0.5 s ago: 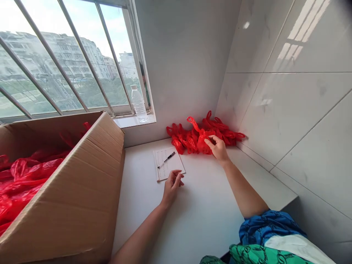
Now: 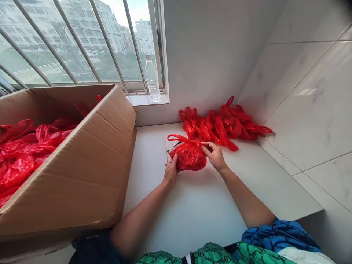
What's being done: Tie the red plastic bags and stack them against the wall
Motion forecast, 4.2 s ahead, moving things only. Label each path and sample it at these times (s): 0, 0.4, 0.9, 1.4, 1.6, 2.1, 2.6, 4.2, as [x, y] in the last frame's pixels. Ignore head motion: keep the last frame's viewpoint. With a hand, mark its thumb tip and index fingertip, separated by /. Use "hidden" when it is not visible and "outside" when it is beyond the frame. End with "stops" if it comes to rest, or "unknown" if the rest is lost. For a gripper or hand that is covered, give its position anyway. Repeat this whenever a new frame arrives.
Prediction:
red plastic bag: [190, 156] [187, 155] [187, 159] [187, 159] [184, 156] [186, 158] [187, 160] [193, 167]
left hand: [178, 153]/[183, 154] [168, 155]/[173, 152] [181, 156]/[184, 157] [184, 159]/[185, 157] [167, 153]/[168, 153] [168, 155]/[169, 153] [173, 161]/[180, 156] [180, 171]/[185, 171]
right hand: [201, 146]/[200, 145] [204, 149]/[200, 144] [198, 156]/[194, 155] [192, 160]/[191, 158] [202, 151]/[202, 153] [202, 151]/[202, 153] [199, 165]/[197, 163] [187, 160]/[186, 162]

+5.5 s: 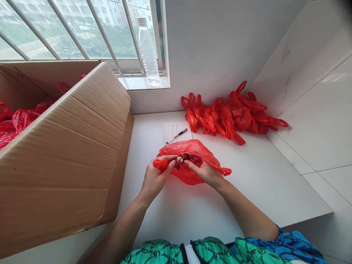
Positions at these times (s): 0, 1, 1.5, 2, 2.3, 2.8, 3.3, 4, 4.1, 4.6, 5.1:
red plastic bag: [188, 163] [190, 162] [190, 163] [192, 165] [192, 162] [183, 172] [184, 171] [192, 177] [191, 174] [192, 164] [190, 162]
left hand: [175, 162]/[178, 155] [171, 161]/[177, 153] [166, 165]/[174, 151] [164, 166]/[172, 149] [165, 169]/[170, 153] unknown
right hand: [186, 162]/[182, 158] [195, 152]/[190, 154] [201, 157]/[201, 161] unknown

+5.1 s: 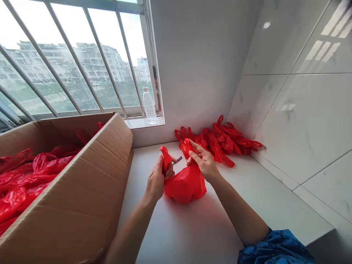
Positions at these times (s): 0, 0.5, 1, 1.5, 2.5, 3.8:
red plastic bag: [185, 183] [185, 189] [184, 189] [185, 192] stops
left hand: [165, 156]/[175, 163] [179, 165]/[182, 165] [176, 161]/[185, 161] [176, 170]/[175, 165] [181, 187]/[181, 175] [183, 190]/[183, 180]
right hand: [190, 153]/[187, 141] [188, 157]/[177, 161] [184, 169]/[185, 165] [198, 178]/[202, 181] [181, 194]/[181, 172] [182, 197]/[180, 180]

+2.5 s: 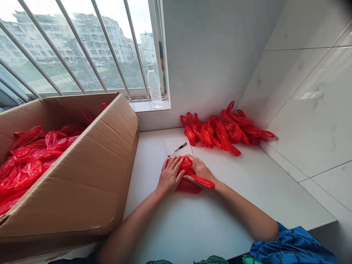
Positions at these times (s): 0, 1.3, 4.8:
red plastic bag: [234, 131] [234, 131] [241, 129]
right hand: [183, 175]/[184, 156] [183, 178]/[183, 163] [238, 128]/[240, 130]

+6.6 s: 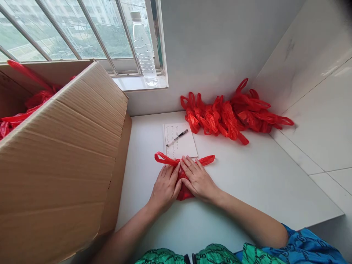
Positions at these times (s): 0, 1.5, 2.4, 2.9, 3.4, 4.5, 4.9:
red plastic bag: [183, 180] [185, 181] [189, 173] [193, 173] [186, 175] [188, 180] [187, 183]
left hand: [181, 180]/[182, 164] [171, 170]/[161, 152] [179, 177]/[176, 180] [173, 178]/[171, 183] [173, 181]/[175, 176] [181, 173]/[181, 158] [187, 181]/[190, 163]
right hand: [183, 179]/[180, 162] [194, 167]/[198, 181] [197, 161]/[194, 159] [202, 179]/[197, 156] [214, 170]/[202, 148] [198, 166]/[199, 148] [188, 175]/[188, 158]

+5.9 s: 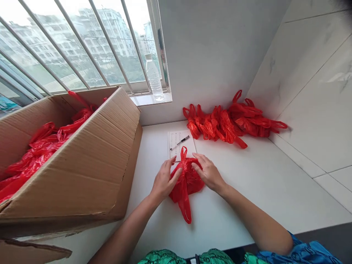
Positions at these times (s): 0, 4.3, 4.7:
red plastic bag: [185, 180] [73, 113] [73, 113]
red plastic bag: [243, 112] [238, 110] [227, 122]
right hand: [193, 164]/[191, 154] [237, 110]/[238, 108] [241, 101]/[234, 103]

